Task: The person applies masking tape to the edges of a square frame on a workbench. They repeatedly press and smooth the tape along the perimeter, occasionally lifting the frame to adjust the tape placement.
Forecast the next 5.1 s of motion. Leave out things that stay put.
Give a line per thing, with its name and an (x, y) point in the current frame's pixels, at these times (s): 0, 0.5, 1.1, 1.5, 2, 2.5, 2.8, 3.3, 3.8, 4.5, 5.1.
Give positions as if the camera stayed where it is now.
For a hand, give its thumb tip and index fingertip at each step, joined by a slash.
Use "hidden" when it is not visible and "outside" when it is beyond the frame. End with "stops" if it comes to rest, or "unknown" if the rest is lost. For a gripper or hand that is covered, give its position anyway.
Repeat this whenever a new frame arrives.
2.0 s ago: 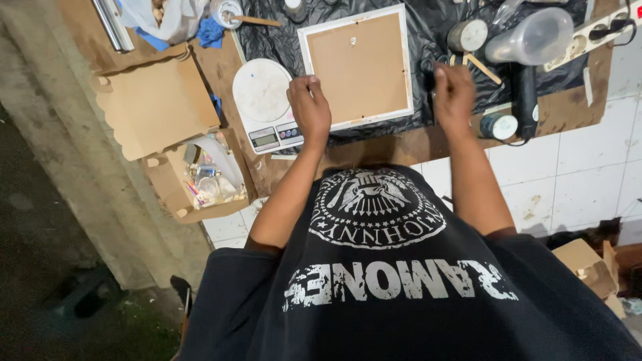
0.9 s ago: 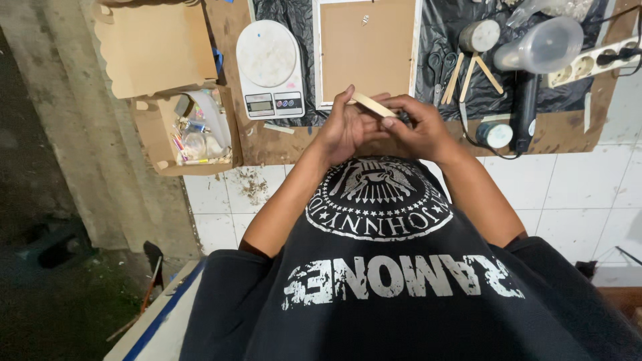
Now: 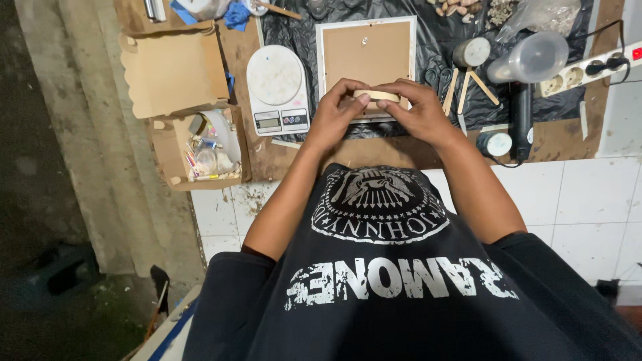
roll of masking tape: (376, 96) (373, 106) (357, 127) (368, 125) (363, 121) (365, 118) (366, 122) (368, 120) (368, 130) (428, 122) (423, 118)
left hand: (368, 99)/(367, 86) (356, 104)/(357, 83) (333, 117)/(367, 125) (354, 129)/(354, 116) (361, 131)/(351, 114) (357, 124)/(355, 118) (358, 126)/(354, 122) (359, 129)/(355, 117) (352, 129)/(350, 124) (314, 129)/(315, 125) (325, 125)/(327, 126)
right hand: (378, 102)/(372, 88) (376, 116)/(370, 104) (378, 137)/(371, 128) (375, 135)/(374, 128) (374, 130)/(371, 125) (369, 129)/(368, 124) (371, 133)/(369, 128) (375, 130)/(373, 126) (373, 139)/(374, 134) (417, 119)/(432, 127) (412, 115)/(432, 122)

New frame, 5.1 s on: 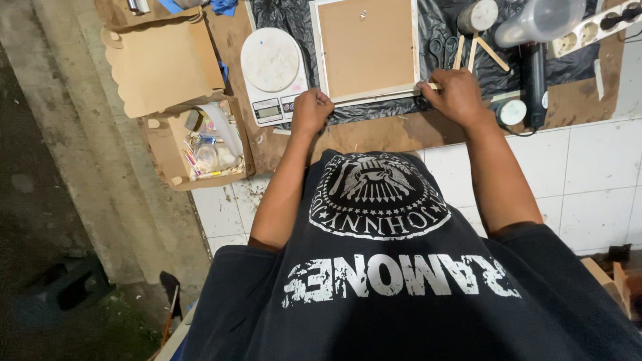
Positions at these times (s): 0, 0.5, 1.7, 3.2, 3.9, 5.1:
left hand: (327, 105)/(329, 106) (327, 104)/(329, 106) (324, 100)/(324, 101) (326, 100)/(324, 101) (326, 98)/(327, 98) (344, 97)/(338, 96)

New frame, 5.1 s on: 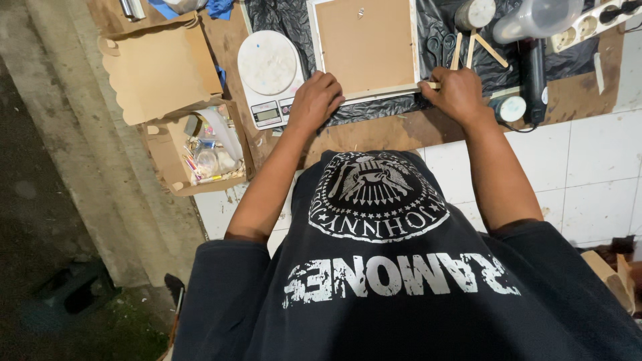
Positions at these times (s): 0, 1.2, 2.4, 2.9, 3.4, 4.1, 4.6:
left hand: (342, 97)/(335, 96) (367, 92)/(362, 88) (408, 83)/(401, 84) (425, 79)/(420, 71) (424, 78)/(415, 77) (425, 73)/(417, 68) (406, 86)/(404, 78)
right hand: (423, 84)/(437, 87) (421, 81)/(437, 81) (423, 82)/(437, 79) (428, 77)/(440, 72) (432, 76)/(435, 69) (428, 79)/(432, 76) (431, 105)/(432, 85)

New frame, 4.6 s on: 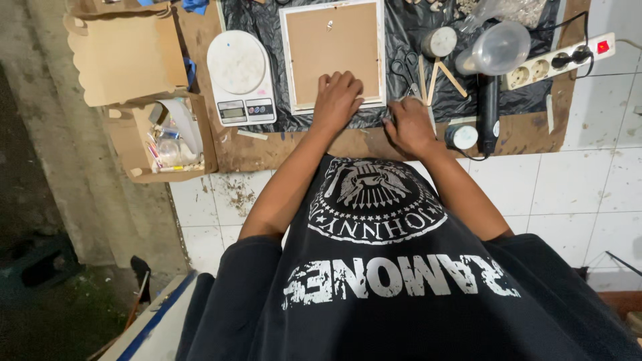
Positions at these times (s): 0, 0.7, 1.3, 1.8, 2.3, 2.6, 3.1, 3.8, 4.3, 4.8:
left hand: (361, 102)/(358, 94) (307, 105)/(297, 80) (299, 104)/(293, 84) (296, 106)/(291, 84) (279, 108)/(281, 76) (280, 111)/(282, 78) (286, 109)/(286, 109) (287, 106)/(282, 92) (288, 104)/(279, 88) (291, 105)/(282, 103)
right hand: (386, 123)/(389, 104) (374, 105)/(374, 102) (344, 102)/(346, 99) (315, 105)/(320, 102) (294, 109)/(297, 102) (289, 110)/(295, 103) (351, 107)/(352, 105) (325, 110)/(327, 107) (313, 114)/(314, 111) (359, 108)/(359, 102)

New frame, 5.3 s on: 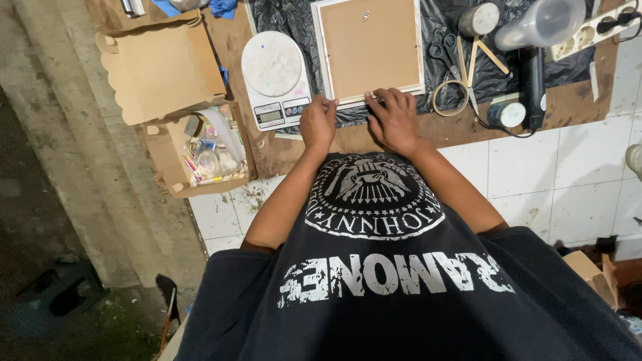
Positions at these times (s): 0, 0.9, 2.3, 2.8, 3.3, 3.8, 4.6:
left hand: (336, 102)/(331, 108) (335, 101)/(330, 107) (335, 98)/(328, 107) (335, 103)/(334, 104) (335, 103)/(334, 107) (363, 115)/(373, 92) (344, 107)/(321, 104)
right hand: (371, 114)/(368, 97) (423, 85)/(425, 82) (424, 82)/(425, 89) (418, 84)/(421, 83) (415, 87)/(421, 84) (406, 100)/(401, 93) outside

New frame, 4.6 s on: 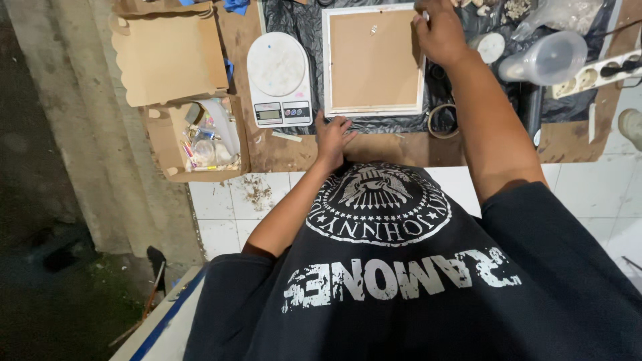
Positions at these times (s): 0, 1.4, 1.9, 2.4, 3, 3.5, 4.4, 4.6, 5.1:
roll of masking tape: (444, 120) (444, 120) (445, 120) (454, 116) (470, 115) (416, 123) (438, 118) stops
left hand: (341, 118)/(321, 111) (344, 49)/(316, 40) (345, 72)/(333, 63) (354, 101)/(350, 121) (365, 112)/(360, 112) (401, 128)/(404, 107) (324, 119)/(324, 119) (328, 117)/(326, 120) (330, 118)/(328, 122)
right hand: (418, 17)/(418, 8) (415, 110)/(421, 105) (462, 112)/(456, 103) (440, 132)/(449, 127) (449, 123)/(451, 104) (413, 140)/(430, 98) (425, 125)/(432, 124) (428, 117)/(435, 114) (426, 117)/(437, 112)

